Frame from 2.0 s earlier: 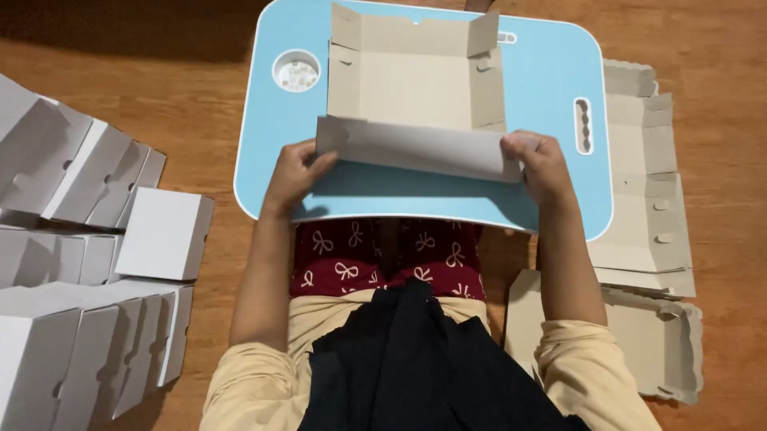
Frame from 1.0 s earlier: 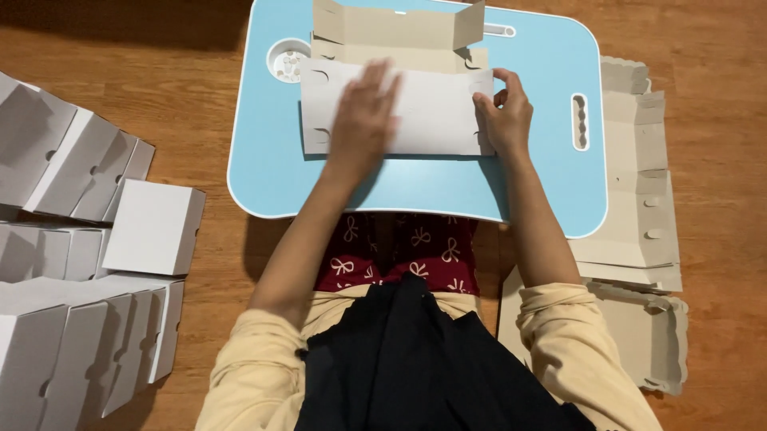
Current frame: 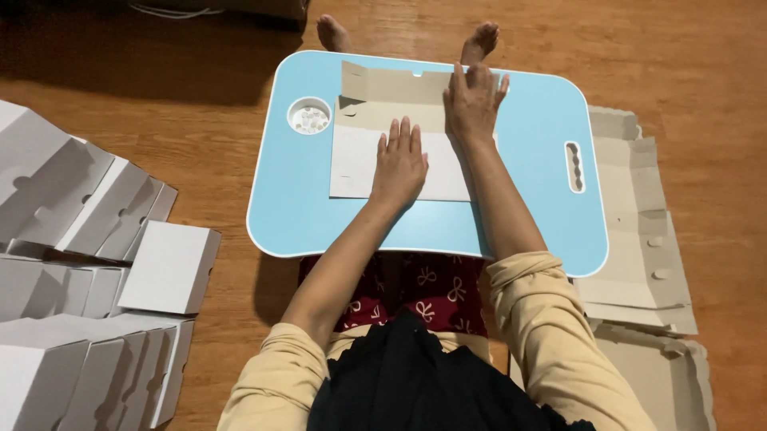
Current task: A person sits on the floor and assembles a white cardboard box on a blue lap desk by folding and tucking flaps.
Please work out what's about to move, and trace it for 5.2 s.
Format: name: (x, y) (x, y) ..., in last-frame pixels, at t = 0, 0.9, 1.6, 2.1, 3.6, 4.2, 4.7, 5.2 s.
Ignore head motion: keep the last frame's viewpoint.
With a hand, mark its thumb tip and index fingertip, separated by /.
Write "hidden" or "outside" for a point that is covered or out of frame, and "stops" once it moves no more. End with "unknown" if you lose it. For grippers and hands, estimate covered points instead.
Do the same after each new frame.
white cardboard box with brown interior: (410, 135) (410, 146) (416, 144) (424, 147) (424, 146) (417, 145) (421, 145) (424, 146)
left hand: (425, 154)/(416, 125) (355, 122)/(348, 127) (415, 136)/(404, 108) (413, 138)/(406, 108) (383, 122)/(380, 98) (440, 132)/(441, 108) (376, 123)/(368, 98) (378, 124)/(370, 98)
right hand: (451, 89)/(456, 63) (482, 122)/(469, 116) (484, 129)/(474, 125) (418, 123)/(436, 100) (401, 117)/(404, 97) (456, 122)/(466, 103) (472, 123)/(487, 104) (422, 128)/(435, 104)

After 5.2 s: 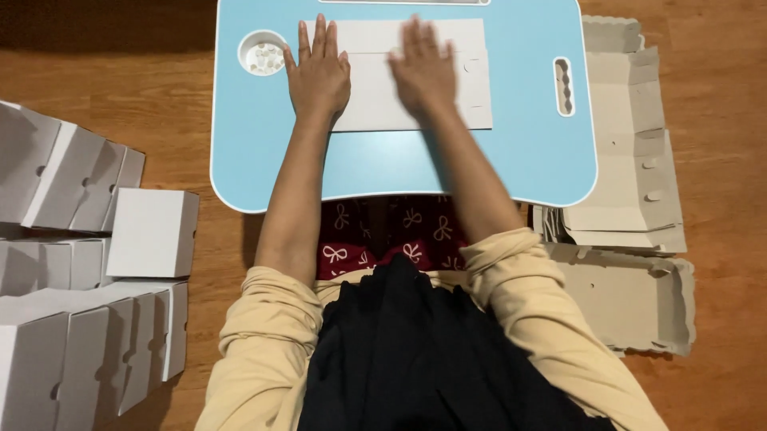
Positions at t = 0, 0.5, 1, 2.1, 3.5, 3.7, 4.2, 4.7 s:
white cardboard box with brown interior: (398, 75) (401, 74) (407, 81) (403, 79) (410, 87) (410, 87) (414, 85) (427, 86)
left hand: (341, 54)/(330, 22) (276, 65)/(276, 48) (307, 111)/(288, 73) (300, 156)/(313, 118) (348, 149)/(334, 121) (343, 143)/(332, 120) (332, 139)/(325, 110) (376, 158)/(371, 134)
right hand: (392, 53)/(405, 23) (524, 51)/(535, 40) (501, 100)/(527, 66) (496, 148)/(502, 143) (485, 137)/(493, 111) (487, 128)/(487, 108) (484, 119)/(485, 105) (492, 120)/(495, 120)

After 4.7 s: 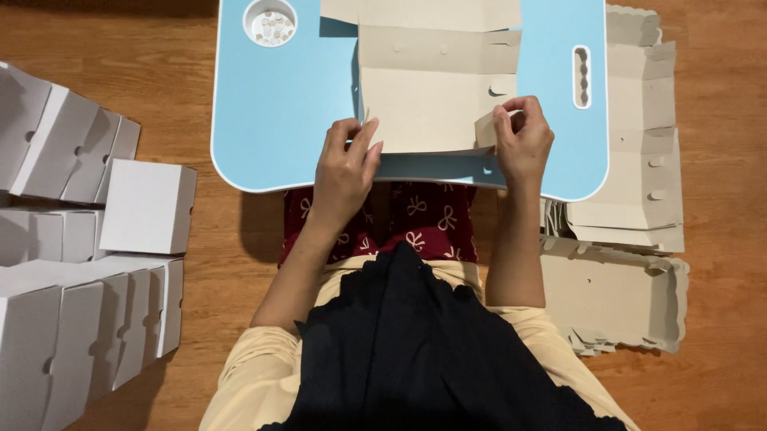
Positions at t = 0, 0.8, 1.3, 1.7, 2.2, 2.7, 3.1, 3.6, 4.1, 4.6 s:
left hand: (380, 144)/(375, 118) (368, 143)/(356, 107) (359, 144)/(375, 125) (365, 141)/(373, 131) (378, 137)/(405, 135) (354, 137)/(374, 136) (371, 144)/(370, 135) (368, 145)/(368, 134) (380, 146)/(380, 130) (395, 128)/(392, 112)
right hand: (501, 110)/(504, 110) (517, 100)/(536, 94) (383, 160)/(384, 150) (398, 185)/(390, 184) (412, 163)/(413, 162) (410, 179)/(414, 186) (396, 175)/(391, 173) (412, 159)/(406, 156) (407, 129)/(418, 122) (414, 100)/(418, 99)

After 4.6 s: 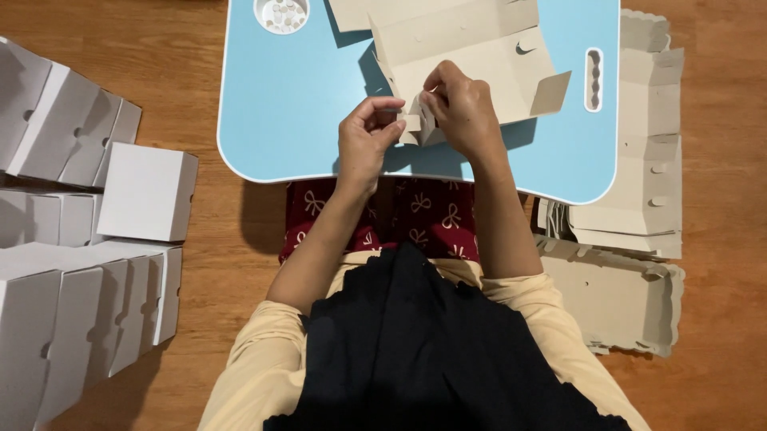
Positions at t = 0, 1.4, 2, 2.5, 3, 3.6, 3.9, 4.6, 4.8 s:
white cardboard box with brown interior: (460, 55) (460, 54) (446, 53) (453, 58) (422, 52) (400, 52) stops
left hand: (406, 122)/(405, 105) (400, 119)/(391, 97) (396, 105)/(381, 105) (452, 118)/(476, 107) (478, 113)/(490, 89) (439, 121)/(447, 91) (437, 134)/(447, 90) (436, 129)/(455, 81) (437, 129)/(454, 81)
right hand: (427, 94)/(431, 93) (421, 137)/(416, 100) (399, 144)/(387, 127) (563, 103)/(560, 96) (502, 119)/(503, 94) (457, 112)/(465, 97) (457, 111)/(465, 98) (462, 106)/(467, 97) (462, 106)/(467, 98)

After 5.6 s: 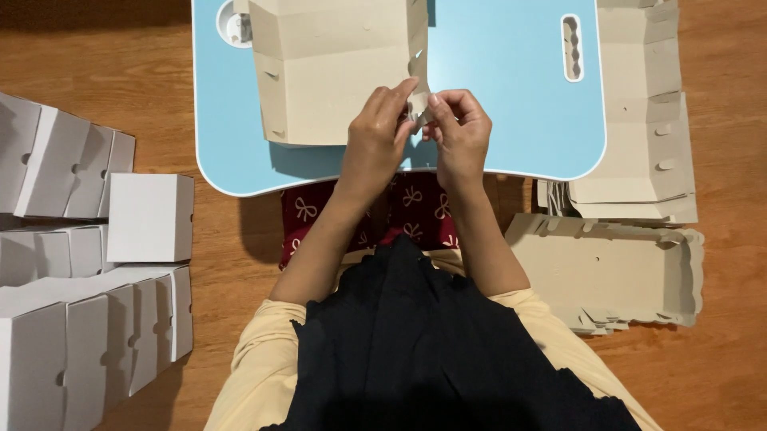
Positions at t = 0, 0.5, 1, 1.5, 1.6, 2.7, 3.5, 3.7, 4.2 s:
white cardboard box with brown interior: (342, 60) (345, 59) (348, 61) (351, 65) (351, 65) (350, 71) (352, 80) stops
left hand: (412, 124)/(415, 80) (415, 126)/(423, 82) (421, 122)/(437, 79) (377, 90)/(380, 34) (372, 57)/outside (396, 68)/(418, 52) (393, 90)/(406, 77) (395, 88)/(409, 69) (411, 87)/(415, 77)
right hand: (433, 95)/(431, 107) (431, 104)/(435, 102) (435, 100)/(432, 104) (483, 69)/(468, 71) (462, 64)/(455, 58) (440, 84)/(433, 89) (432, 84)/(439, 98) (430, 84)/(433, 96) (424, 87)/(441, 104)

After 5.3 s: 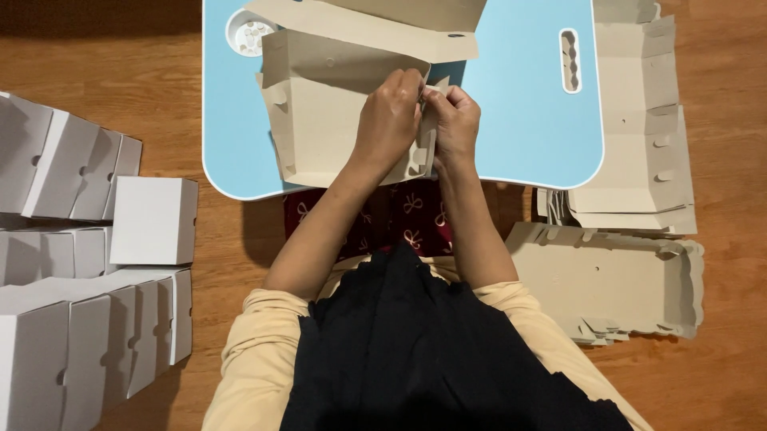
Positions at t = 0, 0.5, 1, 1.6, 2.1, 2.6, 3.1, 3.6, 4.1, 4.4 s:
white cardboard box with brown interior: (357, 84) (354, 78) (361, 83) (360, 84) (360, 85) (372, 92) (374, 90) (377, 86) stops
left hand: (410, 95)/(415, 94) (413, 103)/(421, 83) (425, 122)/(441, 78) (302, 100)/(293, 118) (312, 115)/(305, 125) (320, 119)/(309, 137) (322, 117)/(321, 128) (331, 113)/(328, 125) (313, 101)/(321, 114) (319, 110)/(322, 110)
right hand: (425, 89)/(437, 107) (437, 85)/(433, 91) (440, 97)/(438, 73) (259, 47)/(262, 18) (342, 101)/(325, 96) (346, 115)/(335, 105) (349, 115)/(340, 102) (343, 117)/(331, 103) (333, 121)/(331, 99) (338, 140)/(320, 106)

